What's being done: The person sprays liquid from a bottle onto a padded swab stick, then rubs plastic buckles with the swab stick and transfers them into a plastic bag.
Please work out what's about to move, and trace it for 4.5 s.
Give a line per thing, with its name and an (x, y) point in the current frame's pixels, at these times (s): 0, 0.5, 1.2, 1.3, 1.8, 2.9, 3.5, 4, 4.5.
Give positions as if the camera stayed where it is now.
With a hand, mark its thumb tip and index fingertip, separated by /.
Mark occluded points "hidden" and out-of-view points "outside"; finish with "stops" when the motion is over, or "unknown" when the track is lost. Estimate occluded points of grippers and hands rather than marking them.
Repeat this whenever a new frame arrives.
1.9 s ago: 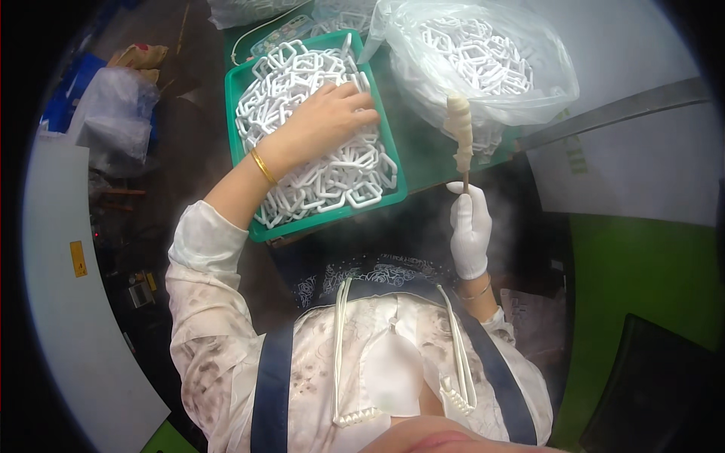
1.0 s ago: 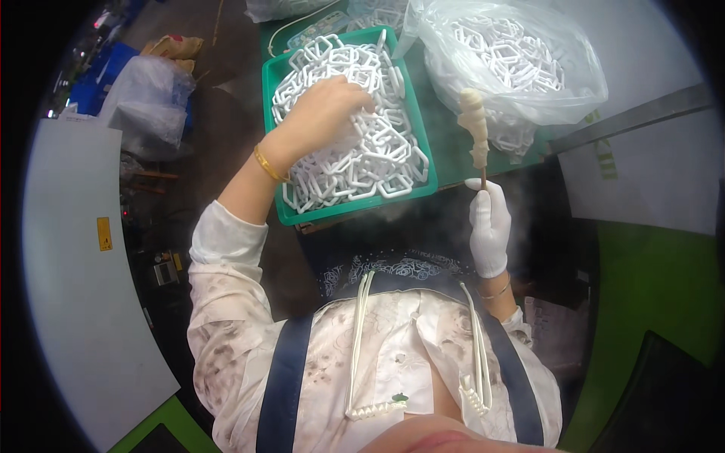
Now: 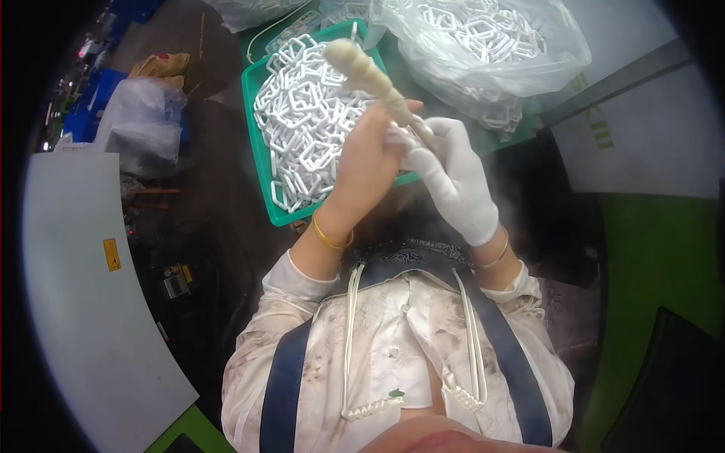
padded swab stick: (385, 91) (408, 77) (392, 85) (459, 61) (382, 130) (537, 125) (518, 122) (501, 119) (445, 122)
bunch of white plastic buckles: (401, 136) (395, 137) (403, 127) (410, 124) (399, 117) hidden hidden hidden hidden
bunch of white plastic buckles: hidden hidden hidden hidden hidden hidden (333, 37) (315, 48) (333, 56)
left hand: (399, 130)/(410, 106) (405, 122)/(430, 104) (403, 120)/(419, 104) (400, 119)/(416, 99) (383, 117)/(399, 92) (336, 82)/(349, 60) (326, 50)/(339, 41) (313, 58)/(317, 46) (317, 65)/(335, 51)
right hand: (413, 152)/(415, 137) (417, 150)/(417, 137) (411, 147)/(432, 128) (434, 141)/(446, 130) (432, 175)/(424, 170) (518, 175)/(499, 176) unknown

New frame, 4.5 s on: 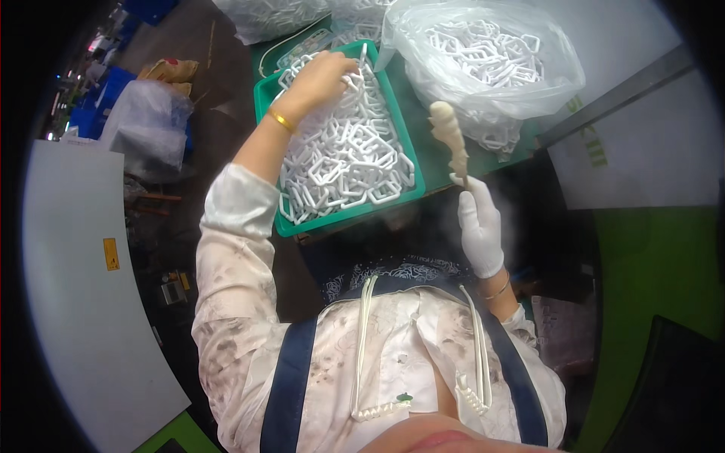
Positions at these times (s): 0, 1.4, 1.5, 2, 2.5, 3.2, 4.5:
padded swab stick: (454, 143) (431, 111) (432, 111) (463, 93) (463, 120) (560, 151) (487, 149)
bunch of white plastic buckles: (352, 74) (412, 157) (409, 156) (418, 146) (408, 133) (479, 19) hidden
left hand: (337, 81)/(355, 69) (425, 142)/(449, 129) (424, 142)/(446, 128) (423, 134)/(444, 122) (401, 131)/(419, 111) (468, 9)/outside (365, 99)/(377, 85)
right hand: (466, 192)/(456, 180) (433, 171)/(436, 153) (437, 167)/(442, 150) (439, 160)/(458, 150) (466, 172)/(456, 176) (543, 194)/(525, 193) (488, 192)/(473, 195)

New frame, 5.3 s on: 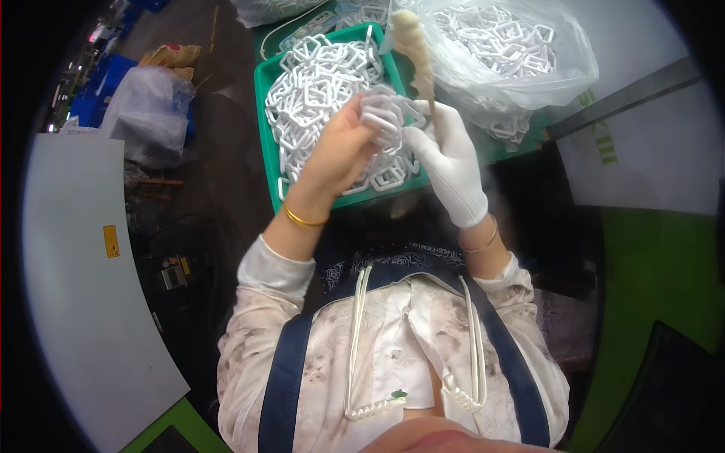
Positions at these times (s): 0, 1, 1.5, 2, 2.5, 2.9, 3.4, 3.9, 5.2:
padded swab stick: (420, 63) (434, 91) (484, 94) (471, 93) (487, 75) (453, 84) (457, 84) (469, 106) (572, 153)
bunch of white plastic buckles: (389, 118) (409, 148) (446, 158) (408, 144) (415, 148) (416, 150) (421, 133) (412, 127) hidden
left hand: (379, 120)/(387, 95) (407, 145)/(410, 117) (437, 165)/(437, 117) (419, 136)/(451, 120) (414, 136)/(441, 121) (418, 136)/(445, 116) (416, 130)/(439, 113) (403, 125)/(421, 102) (393, 27)/outside
right hand: (414, 130)/(415, 117) (406, 187)/(416, 127) (433, 172)/(441, 143) (438, 166)/(440, 144) (455, 142)/(458, 138) (439, 149)/(449, 137) (429, 162)/(457, 139) (477, 158)/(466, 163) (549, 193)/(532, 189)

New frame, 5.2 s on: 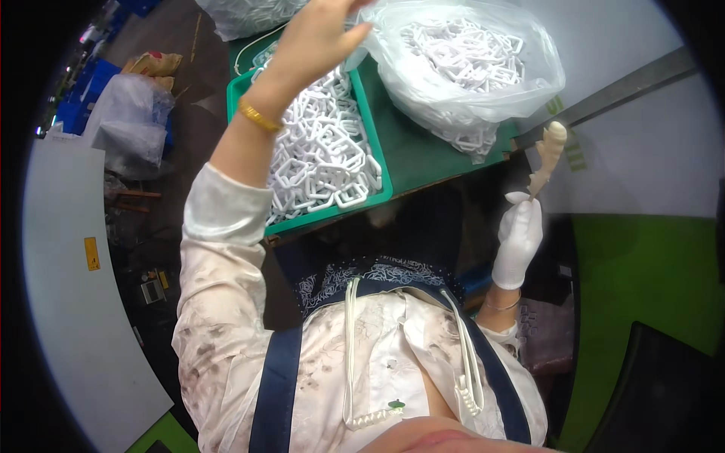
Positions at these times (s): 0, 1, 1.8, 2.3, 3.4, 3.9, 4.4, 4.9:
padded swab stick: (548, 160) (507, 137) (437, 128) (438, 105) (452, 93) (449, 90) (431, 115) (400, 119)
bunch of white plastic buckles: hidden (333, 90) (349, 109) (409, 155) (389, 159) (395, 148) (381, 141) (380, 146)
left hand: (369, 39)/outside (329, 100)/(338, 87) (345, 117)/(348, 104) (402, 153)/(404, 129) (398, 141)/(418, 125) (398, 141)/(413, 119) (377, 134)/(390, 109) (379, 140)/(394, 115)
right hand: (526, 200)/(508, 197) (496, 184)/(478, 184) (443, 181)/(431, 182) (405, 177)/(419, 151) (423, 154)/(437, 145) (412, 164)/(433, 143) (443, 167)/(434, 172) (409, 172)/(419, 167)

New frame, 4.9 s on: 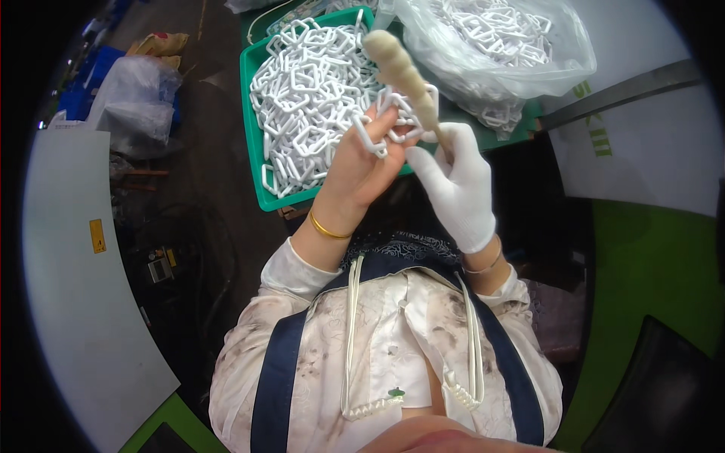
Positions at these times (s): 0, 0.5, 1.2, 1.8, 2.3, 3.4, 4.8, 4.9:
padded swab stick: (415, 89) (506, 86) (532, 102) (552, 116) (541, 114) (428, 70) (427, 91) (440, 91)
bunch of white plastic buckles: (393, 117) (374, 81) hidden hidden hidden hidden hidden hidden
bunch of white plastic buckles: hidden hidden hidden (389, 131) (371, 130) (414, 120) (395, 118) (390, 110)
left hand: (392, 110)/(409, 86) (362, 71)/(381, 43) (376, 24)/(379, 1) (383, 127)/(388, 116) (359, 139)/(362, 128) (409, 123)/(415, 103) (396, 109)/(416, 95) (388, 105)/(408, 90)
right hand: (422, 145)/(433, 140) (505, 138)/(489, 145) unknown

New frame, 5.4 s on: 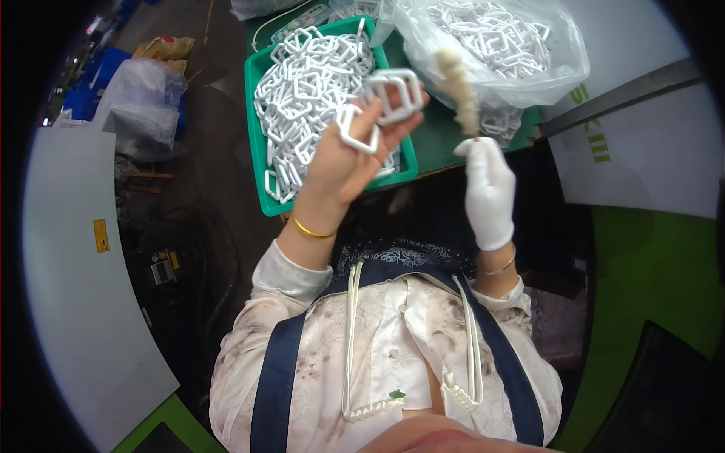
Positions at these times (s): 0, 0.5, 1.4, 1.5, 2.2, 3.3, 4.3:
padded swab stick: (461, 94) (576, 121) hidden hidden hidden (509, 110) (498, 111)
left hand: (370, 91)/(395, 73) (448, 11)/outside (486, 36)/(487, 18) (482, 31)/(481, 13) (504, 72)/(527, 58) (351, 161)/(362, 142) (347, 127)/(353, 112)
right hand: (477, 147)/(463, 154) (551, 165)/(527, 161) unknown

